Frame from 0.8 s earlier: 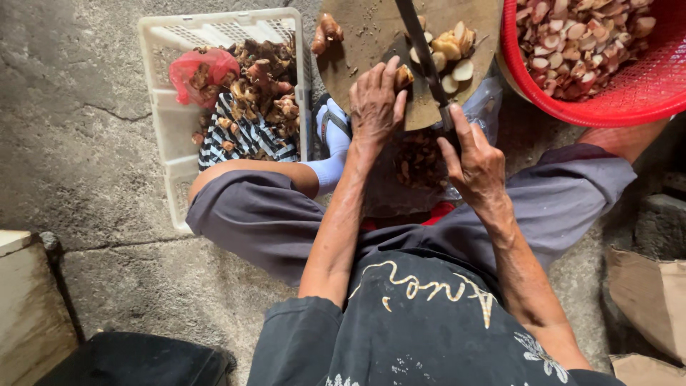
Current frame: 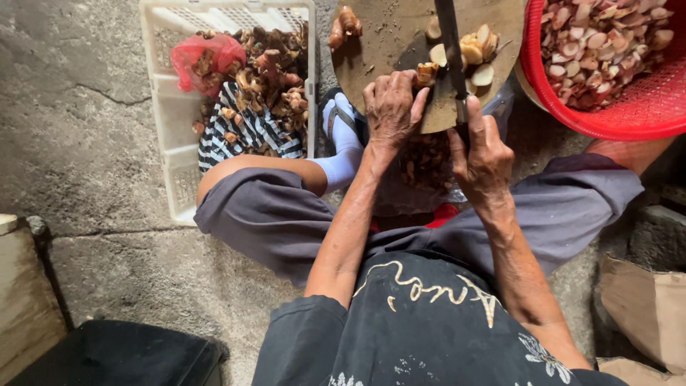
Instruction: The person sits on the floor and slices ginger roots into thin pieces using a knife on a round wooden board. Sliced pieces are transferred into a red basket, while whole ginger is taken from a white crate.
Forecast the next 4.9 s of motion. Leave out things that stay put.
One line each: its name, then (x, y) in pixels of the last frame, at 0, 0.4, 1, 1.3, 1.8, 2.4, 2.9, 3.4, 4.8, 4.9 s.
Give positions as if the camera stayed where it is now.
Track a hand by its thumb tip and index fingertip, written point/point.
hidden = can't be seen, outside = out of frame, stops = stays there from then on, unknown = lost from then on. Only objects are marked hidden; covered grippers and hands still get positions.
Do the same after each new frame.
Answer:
long dark-bladed knife: (456, 59) (442, 67) (419, 74) (467, 87) (481, 121) (455, 120) (496, 115) (589, 110) (455, 120) (467, 111)
bunch of pale yellow ginger slices: (473, 50) (473, 50) (473, 50) (473, 50) (454, 30) (453, 36) (531, 8) hidden hidden hidden
knobby reddish ginger root: (344, 27) (344, 27) (344, 27) (344, 27) (344, 27) (344, 27) (344, 27) (344, 27) (348, 22) (363, 28)
left hand: (424, 90)/(412, 75) (417, 92)/(411, 75) (414, 93)/(408, 73) (414, 84)/(408, 67) (482, 57)/(475, 17) (459, 36)/(449, 8) (538, 4)/outside (387, 8)/outside (346, 33)/(328, 5) (352, 37)/(343, 13)
right hand: (451, 133)/(475, 98) (450, 137)/(464, 103) (436, 141)/(442, 105) (467, 157)/(489, 125) (473, 192)/(494, 164) (450, 187)/(465, 154) (480, 181)/(506, 147) (546, 190)/(586, 164) (465, 186)/(481, 155) (470, 181)/(489, 150)

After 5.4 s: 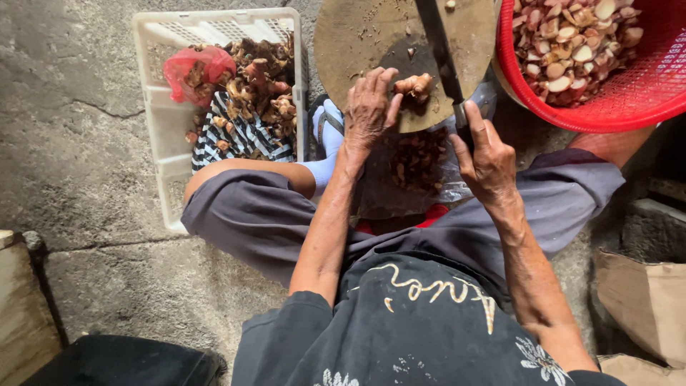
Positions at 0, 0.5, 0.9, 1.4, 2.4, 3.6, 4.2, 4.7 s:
long dark-bladed knife: (447, 70) (420, 67) (417, 63) (422, 64) (421, 63) (408, 72) (476, 108) (465, 125)
knobby reddish ginger root: (411, 86) (405, 82) (403, 80) (402, 81) (403, 79) (397, 85) (424, 63) hidden
left hand: (401, 95)/(395, 69) (398, 86)/(393, 70) (396, 91)/(393, 71) (402, 94)/(396, 75) (404, 92)/(396, 71) (393, 99)/(386, 82) (415, 59)/(406, 34) (434, 48)/(431, 26)
right hand: (453, 139)/(472, 102) (442, 131)/(449, 94) (435, 125)/(443, 87) (436, 127)/(446, 90) (438, 125)/(445, 88) (428, 140)/(435, 104) (474, 176)/(494, 144) (464, 194)/(480, 165)

